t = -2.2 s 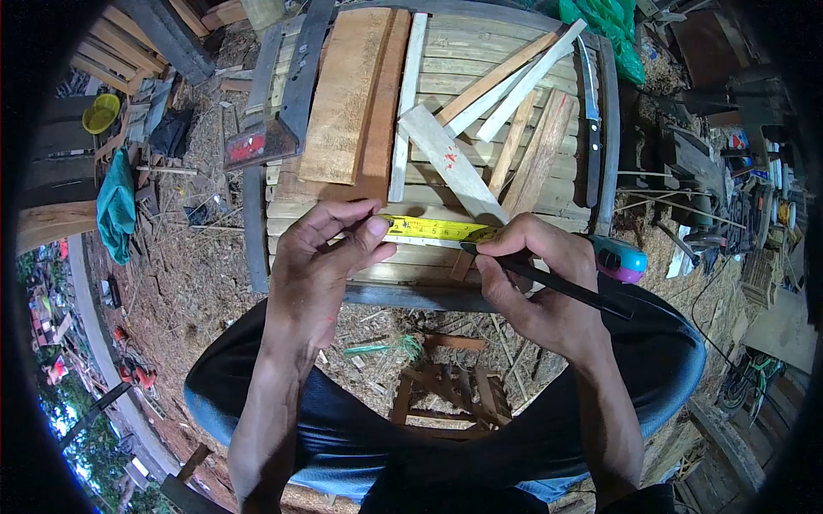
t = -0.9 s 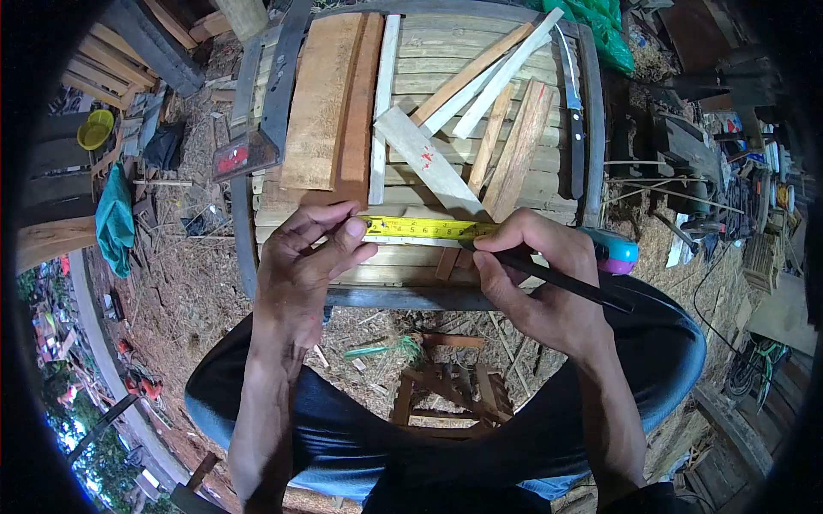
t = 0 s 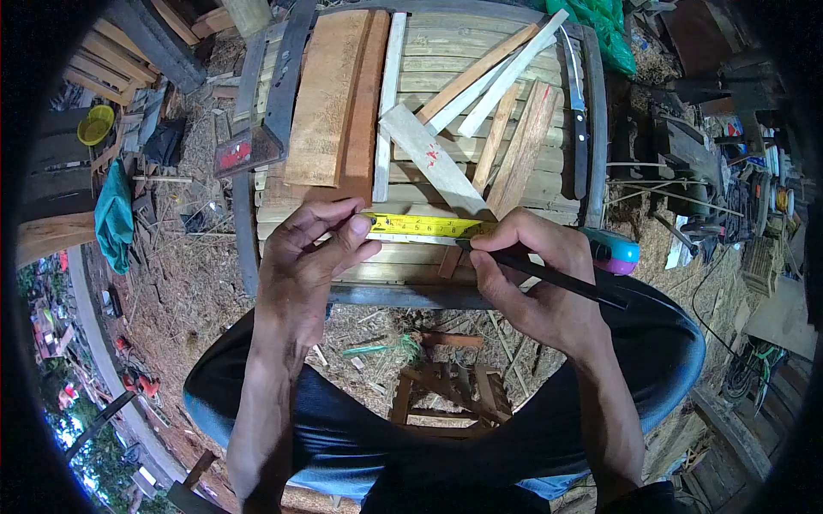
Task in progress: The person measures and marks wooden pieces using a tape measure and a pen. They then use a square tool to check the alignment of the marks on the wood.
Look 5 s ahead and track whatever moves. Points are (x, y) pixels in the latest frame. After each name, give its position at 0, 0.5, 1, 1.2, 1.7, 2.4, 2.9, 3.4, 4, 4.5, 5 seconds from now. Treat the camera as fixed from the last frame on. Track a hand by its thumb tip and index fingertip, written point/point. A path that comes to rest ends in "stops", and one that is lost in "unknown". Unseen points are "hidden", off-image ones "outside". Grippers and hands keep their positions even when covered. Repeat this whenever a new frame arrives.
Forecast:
teal and pink tape measure with yellow blade: (451, 227) (454, 227) (462, 228) (460, 227) (459, 228) (464, 227) (474, 227) (482, 228) stops
black pen: (541, 272) (562, 275) (557, 276) (555, 276) (551, 275) (569, 281) (566, 284) (558, 293) (553, 291) (564, 297) (560, 292)
thin pale wooden strip: (426, 239) (429, 239) (437, 239) (435, 240) (434, 239) (439, 239) (448, 238) (454, 241) stops
right hand: (476, 255)/(486, 245) (498, 257)/(509, 250) (494, 260)/(509, 251) (491, 257)/(506, 248) (489, 256)/(497, 246) (514, 261)/(523, 251) (524, 271)/(535, 258) (511, 272)/(523, 260) (508, 269)/(518, 258) (525, 266)/(537, 262) (519, 268)/(529, 260)

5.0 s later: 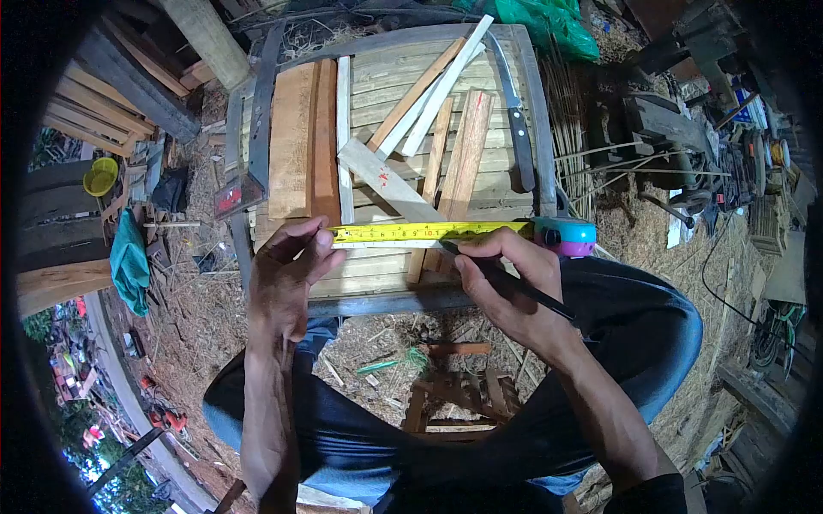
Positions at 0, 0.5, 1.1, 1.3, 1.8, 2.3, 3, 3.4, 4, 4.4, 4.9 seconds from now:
black pen: (507, 279) (512, 280) (518, 284) (517, 283) (516, 282) (517, 282) (526, 282) (526, 283) (537, 285) stops
right hand: (463, 263)/(472, 254) (466, 263)/(475, 253) (476, 266)/(486, 256) (477, 263)/(486, 256) (473, 267)/(480, 254) (472, 265)/(481, 255) (485, 263)/(494, 256) (483, 263)/(493, 253) (494, 264)/(509, 256) stops

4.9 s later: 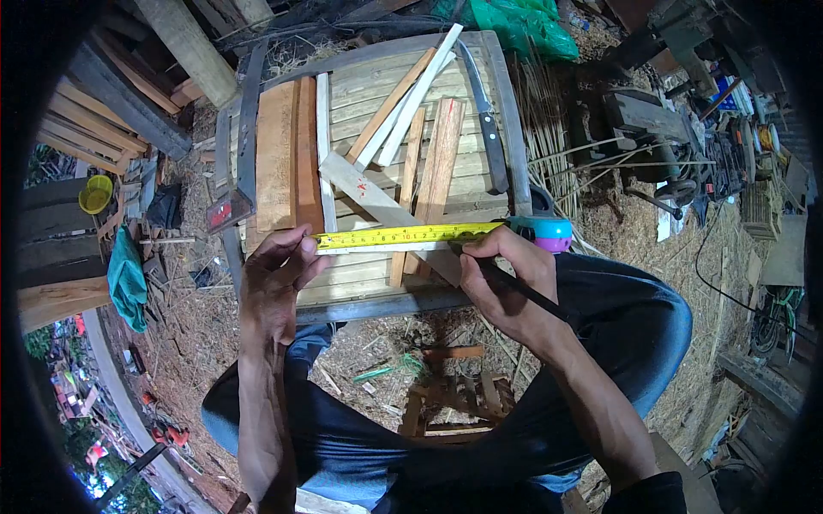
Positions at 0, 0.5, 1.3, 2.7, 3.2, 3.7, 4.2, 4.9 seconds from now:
black pen: (507, 281) (512, 303) (505, 300) (518, 300) (517, 299) (525, 300) stops
right hand: (465, 263)/(479, 253) (478, 277)/(490, 266) (471, 266)/(485, 261) (485, 268)/(495, 262) (484, 267)/(494, 261) (491, 266)/(501, 262) (490, 265)/(501, 260) (498, 263)/(509, 260)

